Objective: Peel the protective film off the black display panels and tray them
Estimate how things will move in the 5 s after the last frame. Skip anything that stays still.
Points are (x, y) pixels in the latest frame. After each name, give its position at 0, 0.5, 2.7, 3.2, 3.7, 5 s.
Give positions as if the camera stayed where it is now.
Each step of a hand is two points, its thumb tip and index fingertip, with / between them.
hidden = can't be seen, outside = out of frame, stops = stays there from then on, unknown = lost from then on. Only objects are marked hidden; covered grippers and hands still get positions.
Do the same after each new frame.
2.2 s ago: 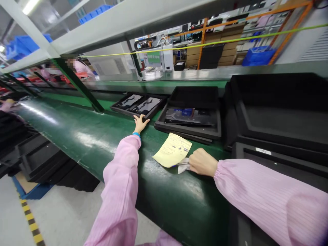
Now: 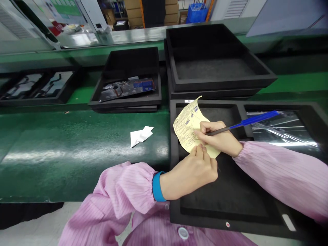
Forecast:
yellow paper slip: (192, 128) (200, 125) (148, 139) stops
blue ballpoint pen: (238, 125) (260, 147) hidden (286, 156) (275, 120) (253, 119)
white printed form: hidden hidden hidden (210, 181) (211, 160) (205, 152)
left hand: (204, 161)/(204, 157) (188, 147)/(191, 146) (101, 130)/(133, 121) (154, 134)/(164, 127) (171, 121)/(178, 118) (179, 125)/(181, 121)
right hand: (195, 132)/(210, 136) (213, 118)/(214, 120) unknown

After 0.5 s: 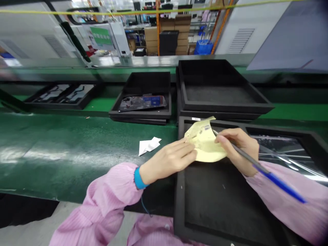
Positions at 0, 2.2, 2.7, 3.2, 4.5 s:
yellow paper slip: (205, 141) (158, 149) stops
blue ballpoint pen: (259, 166) hidden (286, 179) (269, 143) (254, 141)
white printed form: hidden hidden (214, 195) (215, 174) (210, 166)
left hand: (194, 159)/(197, 159) (122, 136)/(146, 132) (165, 145)/(173, 140) (180, 135)/(186, 133) (186, 139)/(188, 136)

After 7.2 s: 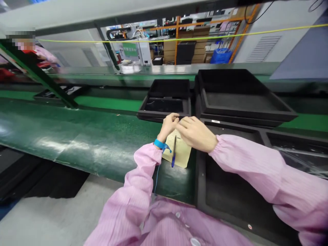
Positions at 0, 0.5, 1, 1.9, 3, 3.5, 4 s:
right hand: (180, 133)/(175, 132) (231, 197)/(188, 185) outside/(257, 213) (265, 144)/(273, 135) (257, 159)/(259, 154) (253, 159)/(256, 153) (245, 161)/(239, 145)

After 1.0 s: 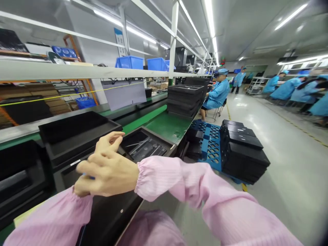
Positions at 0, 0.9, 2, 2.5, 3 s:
left hand: (126, 139)/(127, 137) (100, 125)/(98, 120) (53, 140)/(41, 134) (26, 144)/(19, 142) (24, 151)/(22, 149)
right hand: (110, 195)/(111, 198) (91, 156)/(93, 148) (75, 174)/(66, 172) (76, 175)/(68, 172) (73, 182)/(66, 174)

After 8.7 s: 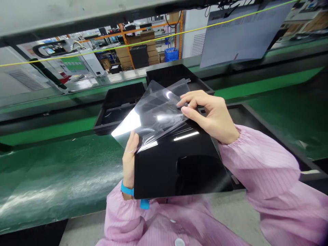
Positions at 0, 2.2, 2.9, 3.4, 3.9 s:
black display panel: hidden (172, 158) (179, 165) (180, 165) (182, 163)
clear protective film: (154, 116) (168, 165) (165, 187) (163, 186) (162, 186)
right hand: (183, 110)/(191, 118) (191, 150)/(181, 149) (209, 114)/(194, 118) (209, 119)/(199, 126) (205, 121)/(199, 123)

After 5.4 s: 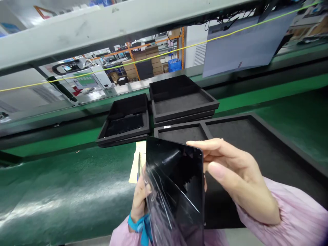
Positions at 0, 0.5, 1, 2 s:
black display panel: (175, 193) (169, 201) (175, 192) (90, 222)
clear protective film: (161, 208) (162, 208) (163, 207) (86, 217)
right hand: (205, 159)/(192, 146) (199, 185)/(191, 163) (199, 178)/(193, 164) (130, 146)/(134, 150)

